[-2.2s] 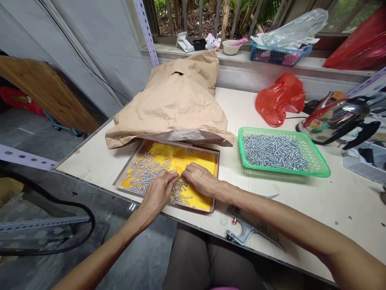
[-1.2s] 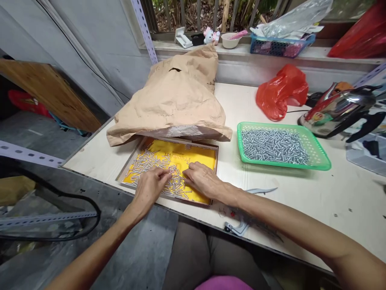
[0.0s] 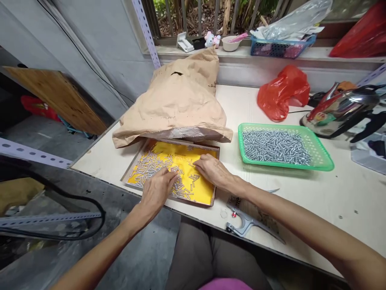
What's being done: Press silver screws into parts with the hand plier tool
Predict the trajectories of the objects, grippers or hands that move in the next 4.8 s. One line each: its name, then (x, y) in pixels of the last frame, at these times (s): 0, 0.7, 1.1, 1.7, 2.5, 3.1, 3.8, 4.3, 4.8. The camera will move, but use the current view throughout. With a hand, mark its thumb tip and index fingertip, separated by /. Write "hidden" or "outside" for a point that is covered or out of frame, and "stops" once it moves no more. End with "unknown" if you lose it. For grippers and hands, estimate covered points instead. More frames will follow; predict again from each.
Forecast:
silver hand press pliers: (246, 217) (246, 217) (246, 217) (248, 207) (251, 207) (250, 206) (262, 207) (265, 210) (270, 206)
small silver screw: hidden (193, 169) (231, 198) (240, 211) (240, 216) (241, 218) hidden hidden hidden
left hand: (176, 178)/(176, 179) (195, 169)/(194, 172) (240, 202)/(232, 200) (244, 216)/(234, 220) (245, 219)/(233, 222) (249, 221)/(234, 222) (259, 215)/(265, 197) (263, 214)/(259, 208) (268, 214)/(268, 202)
right hand: (194, 168)/(195, 172) (195, 169)/(190, 169) (238, 203)/(225, 196) (271, 223)/(266, 221) (272, 226)/(265, 211) (266, 224)/(260, 186) (267, 221)/(263, 189) (267, 218)/(269, 215) (274, 209)/(273, 199)

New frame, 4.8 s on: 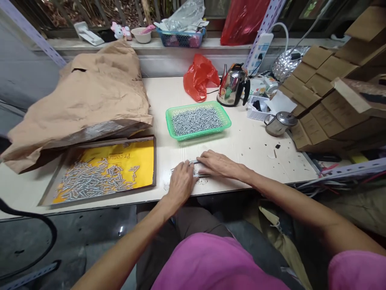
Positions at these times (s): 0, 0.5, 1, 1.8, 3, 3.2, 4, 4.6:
silver hand press pliers: (197, 170) (185, 183) (182, 181) (187, 177) (188, 176) (189, 176) (196, 173) (196, 171)
small silver screw: hidden hidden hidden (169, 182) (178, 186) (178, 186) hidden hidden
left hand: (197, 176)/(197, 167) (214, 209)/(213, 193) (130, 172)/(133, 170) (170, 181)/(167, 185) (181, 188)/(174, 193) (182, 188)/(174, 194) (193, 182)/(194, 172) (199, 174)/(195, 174)
right hand: (199, 171)/(200, 164) (183, 179)/(185, 179) (178, 151)/(177, 152) (203, 181)/(197, 181) (203, 183)/(197, 181) (199, 182)/(197, 173) (200, 182)/(200, 168) (200, 172)/(201, 173)

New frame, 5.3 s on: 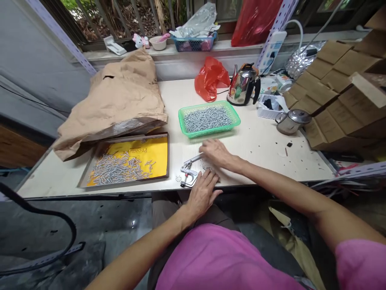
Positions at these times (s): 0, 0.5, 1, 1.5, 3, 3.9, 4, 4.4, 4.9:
silver hand press pliers: (194, 172) (192, 173) (192, 173) (196, 170) (205, 170) (205, 165) (205, 164) (197, 169) (194, 173)
left hand: (221, 192)/(221, 178) (152, 169)/(154, 168) (152, 162)/(152, 165) (189, 175)/(184, 180) (202, 179)/(201, 170) (207, 169)/(203, 164) (207, 170)/(205, 163) (222, 189)/(219, 172) (223, 200)/(218, 180)
right hand: (201, 157)/(201, 157) (178, 172)/(176, 174) (200, 136)/(197, 137) (211, 175)/(211, 175) (211, 177)/(207, 164) (208, 169)/(209, 162) (209, 163)/(209, 159) (207, 152)/(207, 153) (186, 187)/(185, 187)

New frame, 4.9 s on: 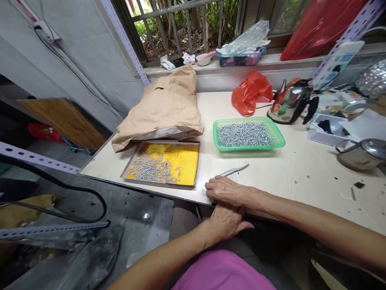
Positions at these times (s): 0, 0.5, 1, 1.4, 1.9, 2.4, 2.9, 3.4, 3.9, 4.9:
silver hand press pliers: (222, 187) (228, 191) (227, 188) (227, 187) (227, 186) (227, 185) (226, 184) (226, 185) (234, 182) (237, 181)
small silver screw: hidden hidden hidden (216, 186) (220, 192) (220, 193) (220, 193) (220, 194) hidden hidden
left hand: (255, 230)/(251, 203) (180, 166)/(182, 167) (179, 168)/(178, 173) (217, 187)/(213, 187) (225, 193)/(215, 196) (225, 195)/(216, 198) (224, 195)/(215, 199) (225, 194)/(215, 198) (233, 192)/(236, 179) (238, 188)/(239, 180)
right hand: (213, 202)/(212, 201) (246, 131)/(246, 128) (241, 187)/(235, 183) (241, 194)/(237, 193) (244, 195)/(239, 194) (241, 199)/(238, 170) (239, 197)/(239, 167) (240, 195)/(240, 175) (239, 195)/(240, 177) (242, 189)/(241, 177)

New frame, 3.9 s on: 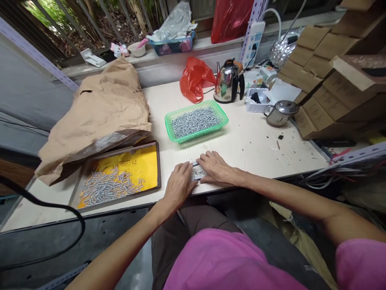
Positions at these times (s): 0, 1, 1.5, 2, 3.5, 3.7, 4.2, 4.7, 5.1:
silver hand press pliers: (196, 172) (199, 170) (188, 176) (189, 179) (190, 177) stops
left hand: (194, 182)/(194, 169) (199, 176)/(198, 168) (215, 196)/(212, 179) (206, 195)/(212, 187) (178, 184)/(178, 188) (184, 183)/(182, 191) (188, 186)/(181, 195) stops
right hand: (201, 182)/(199, 166) (201, 176)/(200, 165) (194, 160)/(195, 161) unknown

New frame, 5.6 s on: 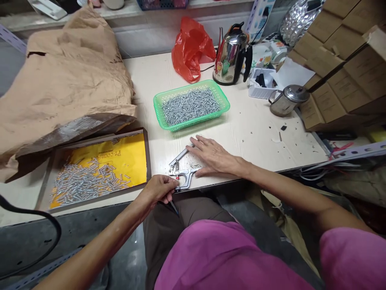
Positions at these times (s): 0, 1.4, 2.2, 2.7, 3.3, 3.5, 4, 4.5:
silver hand press pliers: (186, 169) (196, 166) (180, 174) (178, 178) (178, 179) (180, 176) (184, 168) (184, 169)
left hand: (184, 183)/(175, 190) (197, 171)/(194, 169) (211, 194)/(210, 178) (212, 199)/(208, 184) (126, 186)/(128, 191) (124, 183)/(127, 188) (173, 183)/(170, 188) (180, 181)/(174, 188)
right hand: (196, 177)/(188, 152) (198, 171)/(201, 169) (187, 162)/(187, 161) (161, 180)/(160, 182) (191, 146)/(187, 141) (193, 183)/(189, 178) (196, 170)/(197, 170) (197, 169)/(197, 170)

